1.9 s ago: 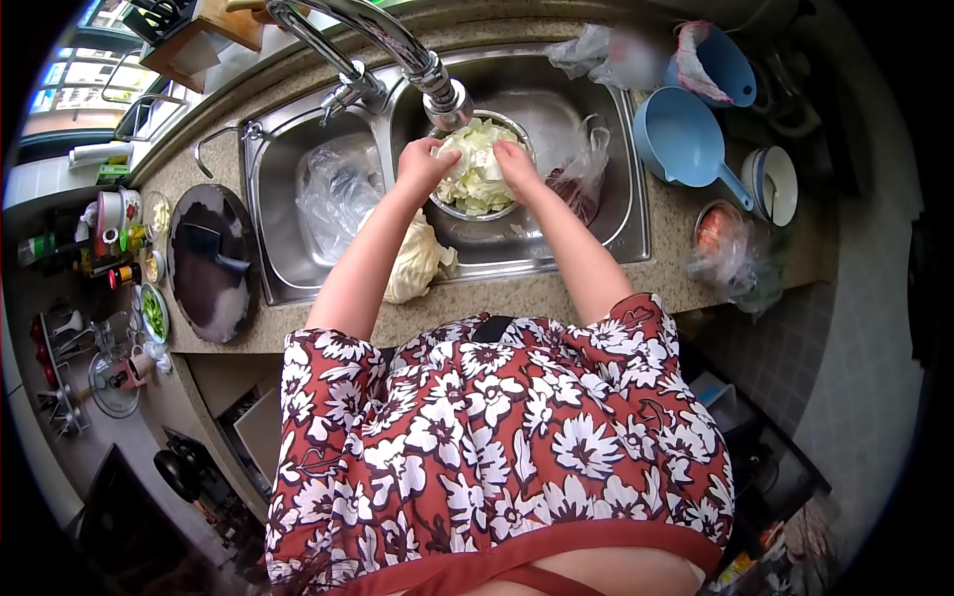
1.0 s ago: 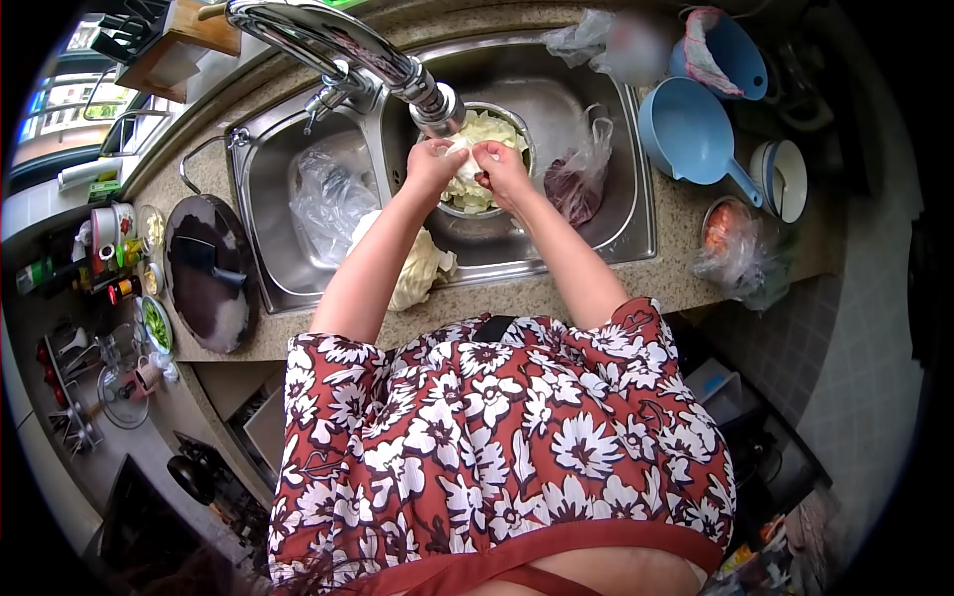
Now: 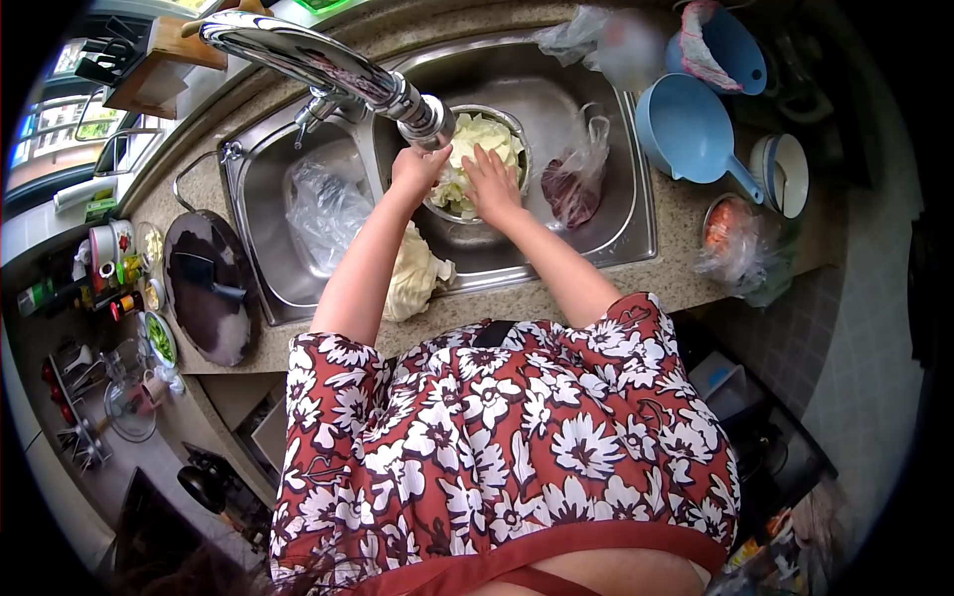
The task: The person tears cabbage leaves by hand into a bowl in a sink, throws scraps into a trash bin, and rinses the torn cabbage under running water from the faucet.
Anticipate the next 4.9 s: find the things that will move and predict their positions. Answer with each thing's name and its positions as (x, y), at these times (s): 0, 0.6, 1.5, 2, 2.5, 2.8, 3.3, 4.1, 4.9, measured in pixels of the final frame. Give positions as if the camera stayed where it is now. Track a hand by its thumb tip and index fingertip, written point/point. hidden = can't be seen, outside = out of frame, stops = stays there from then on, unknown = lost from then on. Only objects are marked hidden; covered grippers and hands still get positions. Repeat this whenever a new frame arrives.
pale cabbage head: (413, 274) (413, 274) (413, 274) (413, 274) (413, 274) (413, 274) (413, 274) (413, 274) (389, 267)
white cabbage leaf piece: hidden hidden (394, 200) (399, 216) (415, 216) (440, 226) (377, 218) (332, 258) hidden
left hand: (452, 150)/(438, 161) (433, 146)/(438, 154) (386, 183)/(398, 162) (361, 201)/(365, 186) (404, 209)/(415, 218) (432, 212)/(438, 218) (372, 211)/(380, 216) (332, 255)/(327, 248) (383, 278)/(372, 277)
right hand: (470, 189)/(464, 156) (481, 192)/(471, 172) (434, 198)/(440, 207) (421, 232)/(427, 224) (422, 225)/(431, 225) (439, 202)/(443, 201) (477, 161)/(475, 159) (471, 199)/(467, 161) (386, 256)/(372, 247)

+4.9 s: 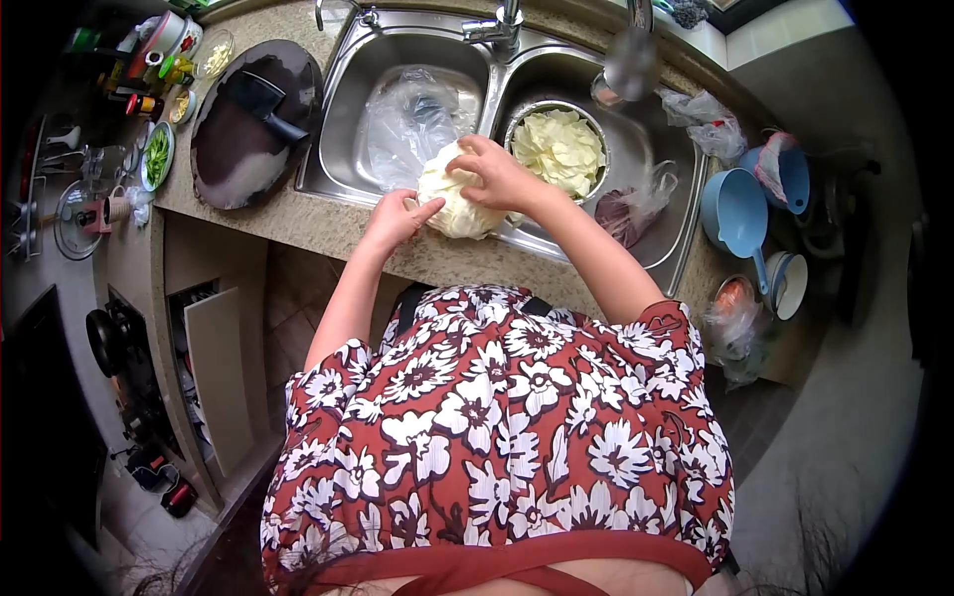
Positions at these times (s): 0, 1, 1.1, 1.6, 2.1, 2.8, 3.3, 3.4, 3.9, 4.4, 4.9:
pale cabbage head: (461, 195) (467, 185) (466, 186) (477, 189) (497, 193) (488, 199) stops
cabbage leaf: hidden hidden hidden (478, 135) (518, 142) (558, 196) (560, 152) (563, 155) (574, 179) (583, 166) (592, 161)
left hand: (442, 206)/(420, 203) (451, 191)/(431, 165) (453, 189)/(433, 164) (455, 194)/(440, 155) (465, 195)/(464, 152) (437, 163)/(422, 146) (557, 146)/(548, 145) (556, 140)/(550, 140) (572, 171)/(561, 173) (553, 143)/(550, 143) (550, 132)/(546, 136)
right hand: (466, 183)/(458, 168) (483, 171)/(485, 165) (486, 164)/(487, 160) (492, 149)/(490, 122) (505, 149)/(511, 150) (550, 188)/(550, 183) (572, 160)/(574, 160) (587, 149)/(581, 156) (577, 138)/(571, 138) (608, 145)/(590, 148) (612, 146)/(601, 149)

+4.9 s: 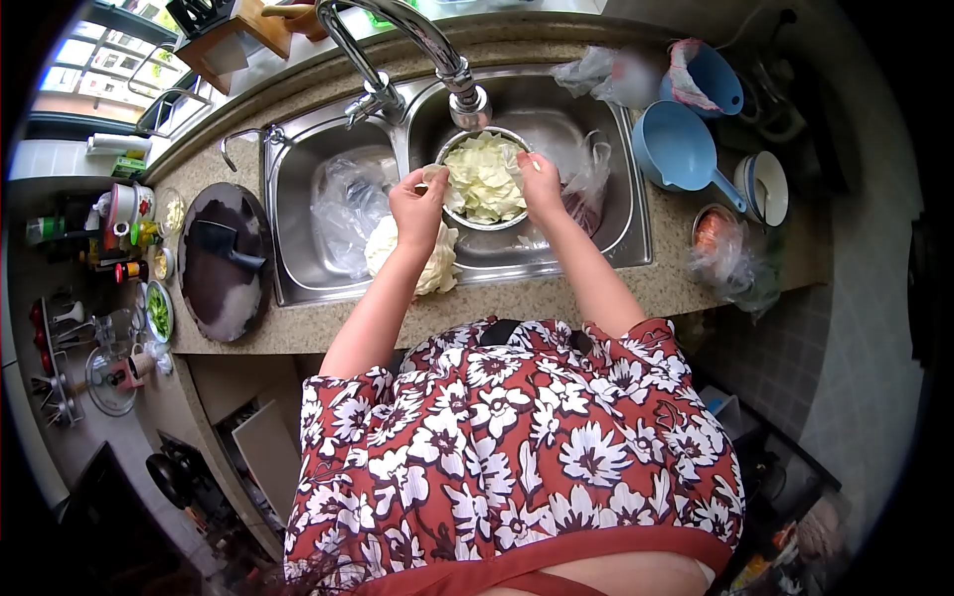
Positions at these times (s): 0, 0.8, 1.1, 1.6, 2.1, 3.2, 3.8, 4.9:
pale cabbage head: (419, 259) (419, 259) (419, 259) (419, 259) (419, 259) (397, 266) (399, 261) (415, 254)
cabbage leaf: (504, 176) (504, 185) (494, 182) (466, 160) (374, 192) (342, 297) hidden hidden
left hand: (446, 172)/(447, 176) (492, 173)/(482, 178) (492, 181)/(483, 185) (480, 159)/(475, 158) (380, 187)/(376, 182) (349, 275)/(354, 287) (398, 269)/(388, 265) (399, 275)/(388, 261)
right hand: (519, 150)/(514, 158) (519, 172)/(515, 178) (511, 160)/(504, 170) (526, 148)/(513, 159) (478, 198)/(492, 165) (413, 269)/(375, 249) (411, 254)/(406, 243) (478, 172)/(480, 169)

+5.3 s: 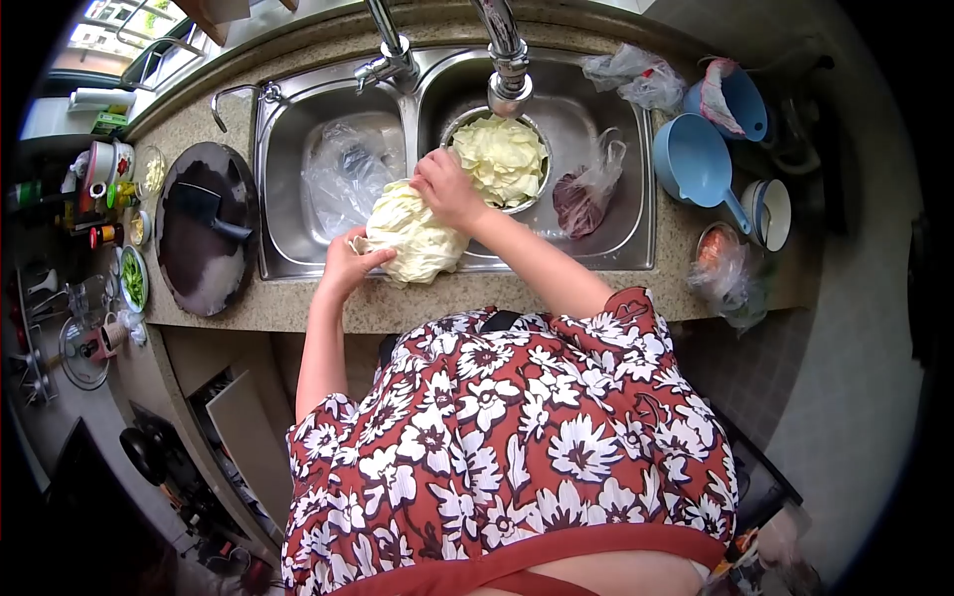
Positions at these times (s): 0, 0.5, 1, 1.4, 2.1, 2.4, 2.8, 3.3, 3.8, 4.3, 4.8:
large cabbage leaf: hidden (439, 175) (465, 184) (467, 184) (487, 184) (503, 172) (500, 175) (505, 186) (509, 157) (520, 161) (495, 171)
left hand: (391, 254)/(381, 236) (391, 255)/(382, 234) (381, 236)/(363, 223) (385, 178)/(381, 168) (492, 177)/(485, 184) (485, 158)/(482, 166) (495, 160)/(485, 168) (502, 175)/(500, 173) (487, 155)/(465, 144) (481, 147)/(472, 145) (501, 160)/(485, 154)
right hand: (411, 184)/(421, 169) (446, 168)/(449, 164) (466, 181)/(467, 167) (469, 190)/(472, 168) (485, 173)/(479, 162) (530, 146)/(521, 153) (497, 168)/(496, 155) (516, 176)/(507, 178) (515, 153)/(514, 142) (516, 161)/(515, 153) (510, 149)/(499, 155)

